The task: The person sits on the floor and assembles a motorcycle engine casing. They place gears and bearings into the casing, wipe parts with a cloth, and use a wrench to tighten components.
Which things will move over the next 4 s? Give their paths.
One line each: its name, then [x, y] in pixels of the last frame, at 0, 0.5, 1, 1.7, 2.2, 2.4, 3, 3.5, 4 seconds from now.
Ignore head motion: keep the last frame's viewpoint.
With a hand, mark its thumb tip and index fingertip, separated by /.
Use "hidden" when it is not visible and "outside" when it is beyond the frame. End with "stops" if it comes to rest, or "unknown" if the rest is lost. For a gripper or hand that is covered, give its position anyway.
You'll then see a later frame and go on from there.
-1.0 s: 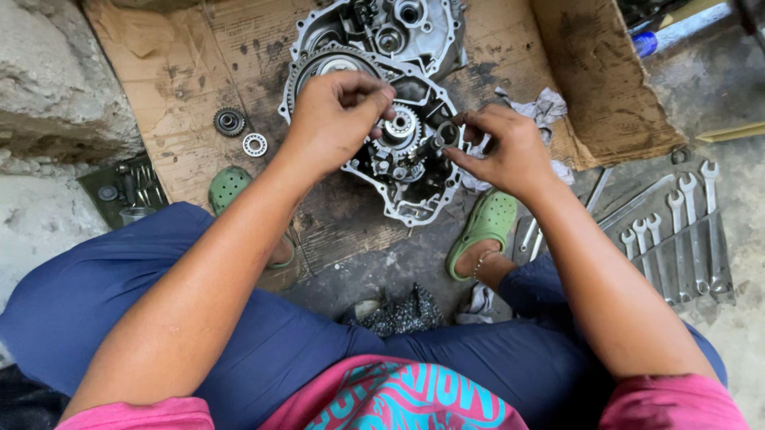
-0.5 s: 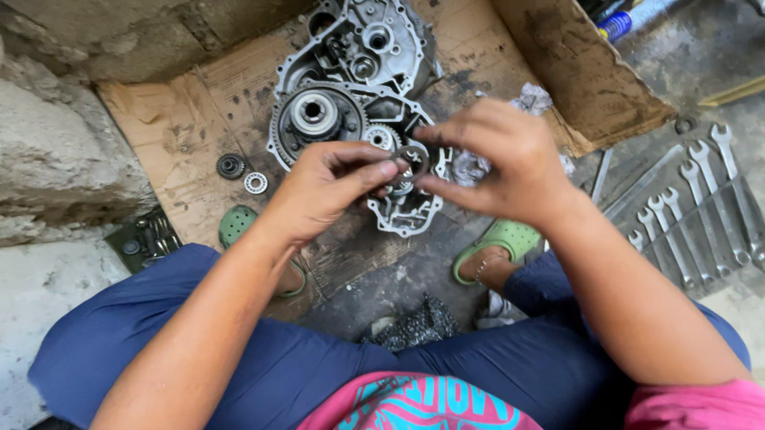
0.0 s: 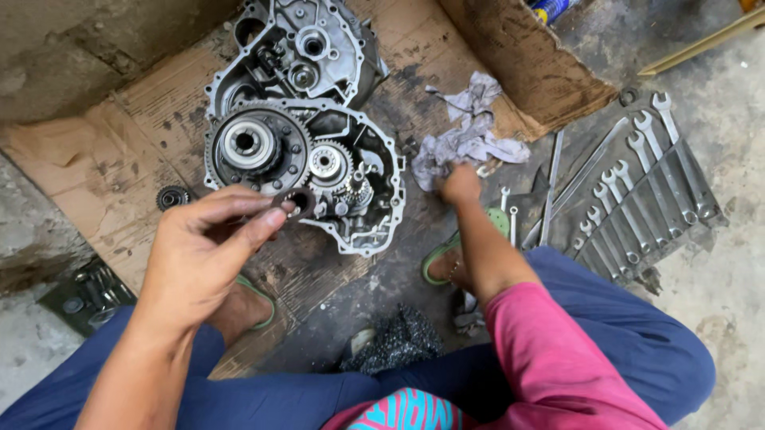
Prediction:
small dark metal ring: [298, 202] [365, 154] [375, 167] [389, 185] [396, 183] [398, 179] hidden hidden hidden
pale lavender cloth rag: [469, 137] [510, 93] [520, 87] [449, 174] [451, 174] [447, 175] [447, 179] [431, 182] [453, 169]
left hand: [275, 220]/[281, 210] [339, 173]/[343, 163] [349, 164]/[361, 157] [369, 200]/[376, 187] [378, 190]/[384, 178] [376, 182]/[384, 168] [341, 190]/[362, 166] [379, 187]/[379, 196] [400, 217]/[387, 227]
right hand: [434, 173]/[444, 163] [603, 43]/[589, 45] [551, 75]/[500, 61] [432, 188]/[427, 179] [434, 210]/[427, 190] [430, 205]/[426, 183] [427, 199]/[424, 180] [408, 207]/[408, 183] [418, 204]/[414, 188]

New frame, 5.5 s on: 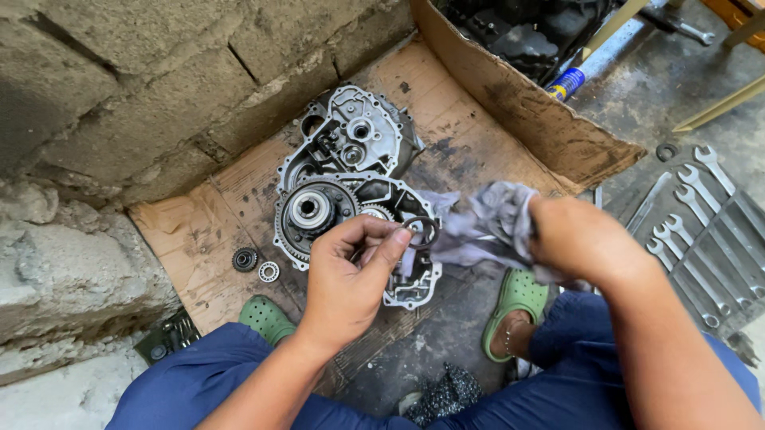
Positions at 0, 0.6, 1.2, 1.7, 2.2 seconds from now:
small dark metal ring: [418, 232] hidden hidden [393, 199] hidden
pale lavender cloth rag: [493, 227] [444, 223] [502, 211] [418, 219] [424, 243]
left hand: [405, 238]/[404, 241] [425, 235]/[425, 241] [417, 230]/[416, 231] [384, 206]/[393, 197] [386, 220]/[395, 216]
right hand: [523, 233]/[521, 213] [451, 219]/[452, 211] [543, 167]/[538, 189] [397, 252]/[408, 228] [420, 259]/[427, 245]

